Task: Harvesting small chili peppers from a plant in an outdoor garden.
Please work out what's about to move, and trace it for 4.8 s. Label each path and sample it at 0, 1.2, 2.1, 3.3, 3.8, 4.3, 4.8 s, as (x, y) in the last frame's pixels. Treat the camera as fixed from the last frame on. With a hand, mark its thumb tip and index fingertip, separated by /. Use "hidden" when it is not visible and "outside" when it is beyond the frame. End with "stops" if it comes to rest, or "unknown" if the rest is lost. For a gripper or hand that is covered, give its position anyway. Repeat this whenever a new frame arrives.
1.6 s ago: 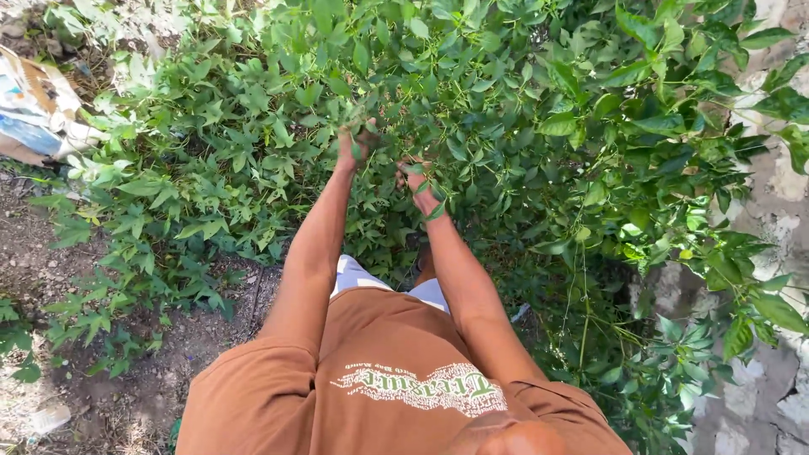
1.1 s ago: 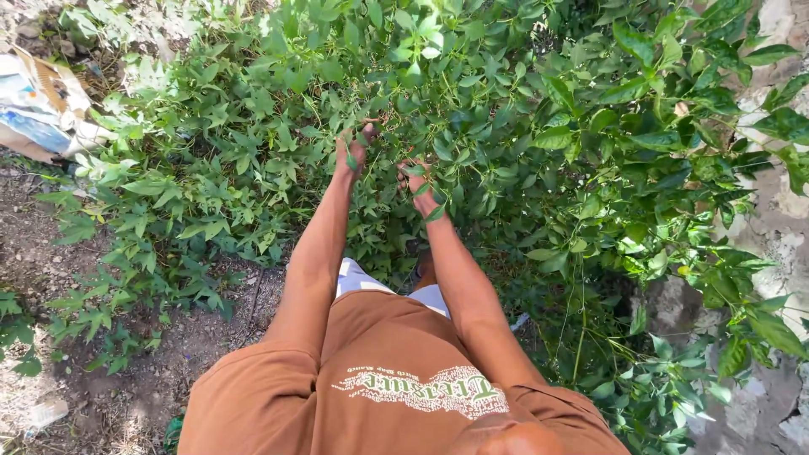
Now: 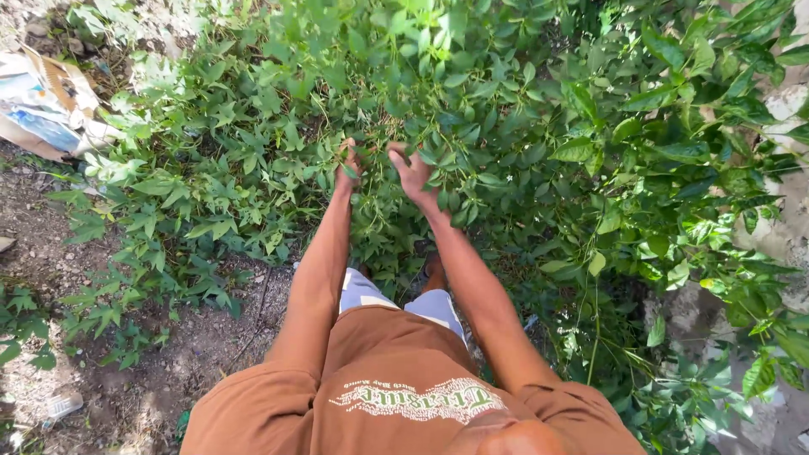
chili pepper plant: (436, 95) (422, 98) (439, 75) (456, 94) (452, 99) (459, 114) (463, 120)
left hand: (350, 141)/(357, 135) (335, 147)/(354, 145) (350, 165)/(354, 161) (370, 161)/(363, 144) (349, 161)/(353, 150) (347, 178)/(354, 172) (370, 179)/(366, 167)
right hand: (392, 153)/(390, 145) (420, 143)/(416, 136) (449, 97)/(443, 99) (406, 75)/(410, 74) (407, 163)/(414, 164) (439, 197)/(429, 198) (421, 125)/(421, 128)

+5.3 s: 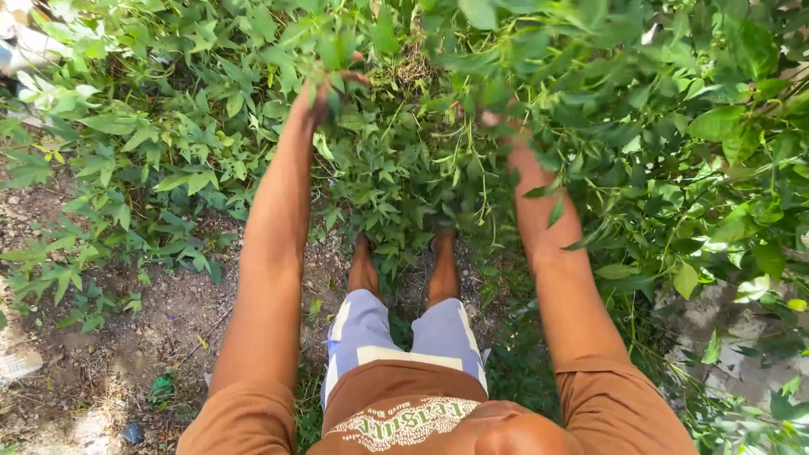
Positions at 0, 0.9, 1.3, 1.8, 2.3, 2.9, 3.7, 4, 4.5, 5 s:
chili pepper plant: (499, 70) (511, 97) (497, 108) (485, 119) (489, 129) (506, 63) (515, 2) outside outside outside
left hand: (341, 58)/(360, 55) (348, 161)/(353, 151) (414, 128)/(408, 115) (401, 121)/(405, 122) (380, 124)/(390, 126) (392, 179)/(396, 180) (481, 70)/(463, 26) (479, 116)/(471, 94) (466, 116)/(459, 92) (471, 118)/(470, 98)
right hand: (475, 69)/(462, 56) (443, 90)/(430, 84) (430, 98)/(424, 93) (434, 105)/(428, 100) (447, 125)/(437, 126) (429, 159)/(425, 159) (475, 151)/(475, 155) (465, 151)/(466, 145) (472, 137)/(477, 127) (421, 52)/(430, 13)

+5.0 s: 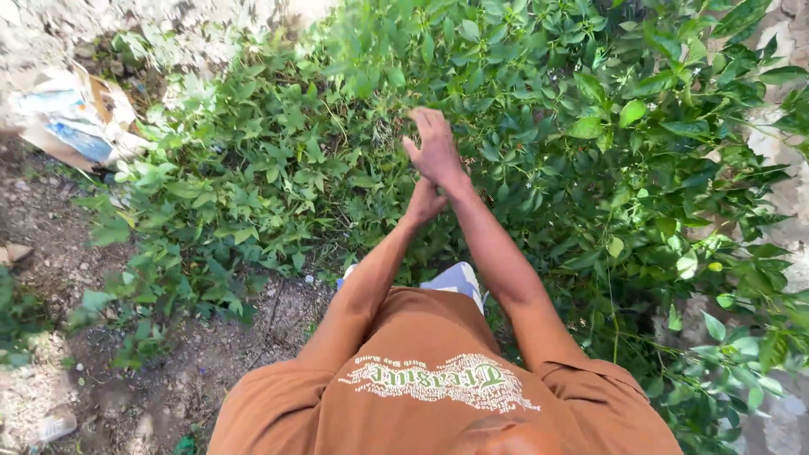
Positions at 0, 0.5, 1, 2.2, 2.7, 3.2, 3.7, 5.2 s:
chili pepper plant: (455, 76) (459, 60) (462, 48) (404, 71) (381, 37) (379, 32) (370, 34) (456, 14)
left hand: (453, 189)/(450, 174) (450, 187)/(445, 170) (462, 96)/(458, 72) (312, 100)/(313, 101) (331, 124)/(325, 121) (327, 133)/(311, 119) (314, 133)/(311, 124) (333, 93)/(348, 88)
right hand: (408, 138)/(414, 111) (464, 126)/(472, 100) (458, 142)/(462, 118) (447, 129)/(453, 103) (357, 73)/(356, 51) (356, 99)/(353, 66) (359, 100)/(357, 101) (410, 58)/(403, 52)

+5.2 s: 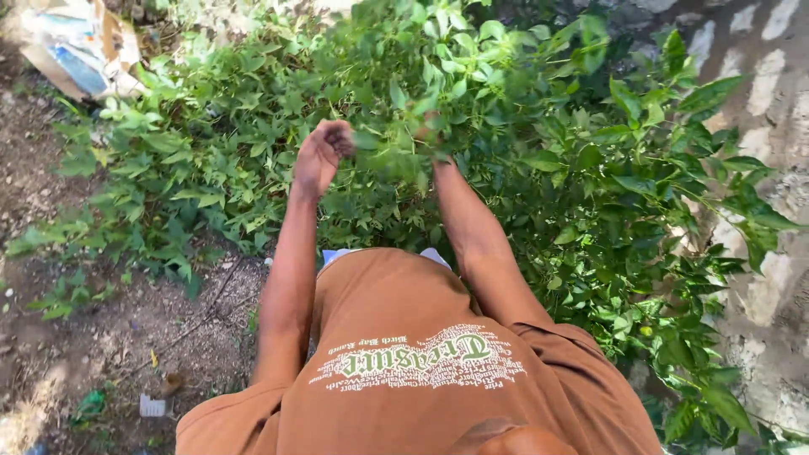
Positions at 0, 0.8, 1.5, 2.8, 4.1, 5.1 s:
chili pepper plant: (455, 88) (443, 83) (420, 74) (415, 97) (428, 92) (426, 94)
left hand: (331, 129)/(346, 128) (382, 159)/(372, 154) (391, 193)/(389, 177) (357, 140)/(359, 136) (371, 140)/(362, 129) (356, 136)/(354, 139)
right hand: (408, 115)/(403, 109) (403, 109)/(393, 100) (379, 103)/(381, 100) (400, 123)/(385, 123) (383, 134)/(385, 135) (380, 158)/(378, 157)

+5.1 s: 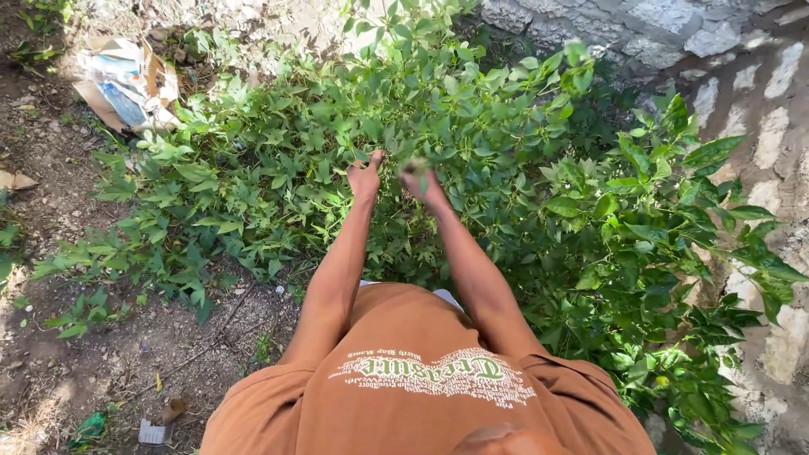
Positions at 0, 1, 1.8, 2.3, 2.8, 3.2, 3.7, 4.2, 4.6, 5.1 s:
chili pepper plant: (449, 114) (449, 131) (465, 117) (473, 118) (468, 119) (465, 127) (462, 130) (455, 129) (453, 136) (460, 139)
left hand: (379, 151)/(377, 154) (400, 178)/(405, 180) (412, 188)/(418, 181) (377, 182)/(362, 159) (378, 209)/(373, 201) (361, 192)/(365, 190) (394, 203)/(394, 201) (428, 218)/(426, 212) (428, 219)/(423, 212) (419, 57)/(400, 28)
right hand: (401, 174)/(399, 172) (400, 181)/(403, 170) (424, 162)/(420, 152) (458, 152)/(454, 143) (464, 154)/(463, 150) (455, 178)/(451, 166) (456, 178)/(447, 176) (419, 197)/(430, 183) (432, 190)/(430, 185) (431, 194)/(428, 196)

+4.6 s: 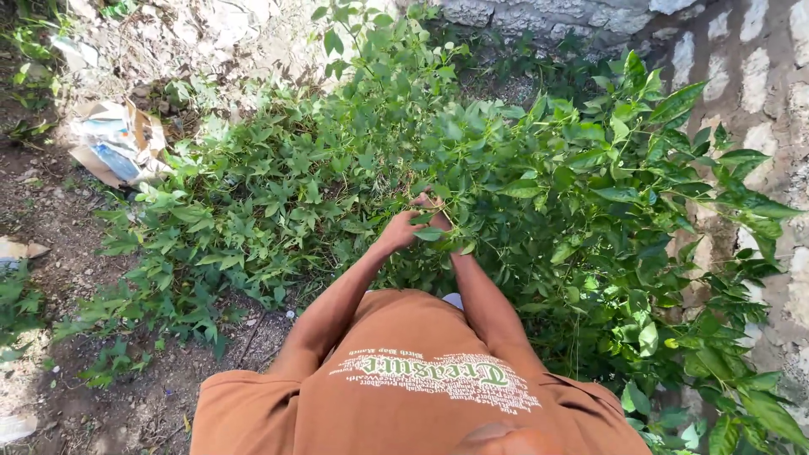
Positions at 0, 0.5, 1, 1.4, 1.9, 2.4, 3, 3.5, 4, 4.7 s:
chili pepper plant: (436, 139) (442, 142) (455, 144) (451, 150) (445, 152) (446, 150) (444, 147) (444, 149) (435, 151) (435, 148)
left hand: (424, 225)/(419, 218) (389, 69)/(365, 44) (418, 70)/(405, 57) (390, 120)/(390, 111) (381, 126)/(380, 120) (370, 111)/(376, 115) (373, 114)/(369, 110) (365, 110)/(367, 113) (361, 105)/(359, 102) (332, 76)/(328, 61)
right hand: (424, 195)/(422, 191) (423, 200)/(421, 202) (424, 210)/(424, 203) stops

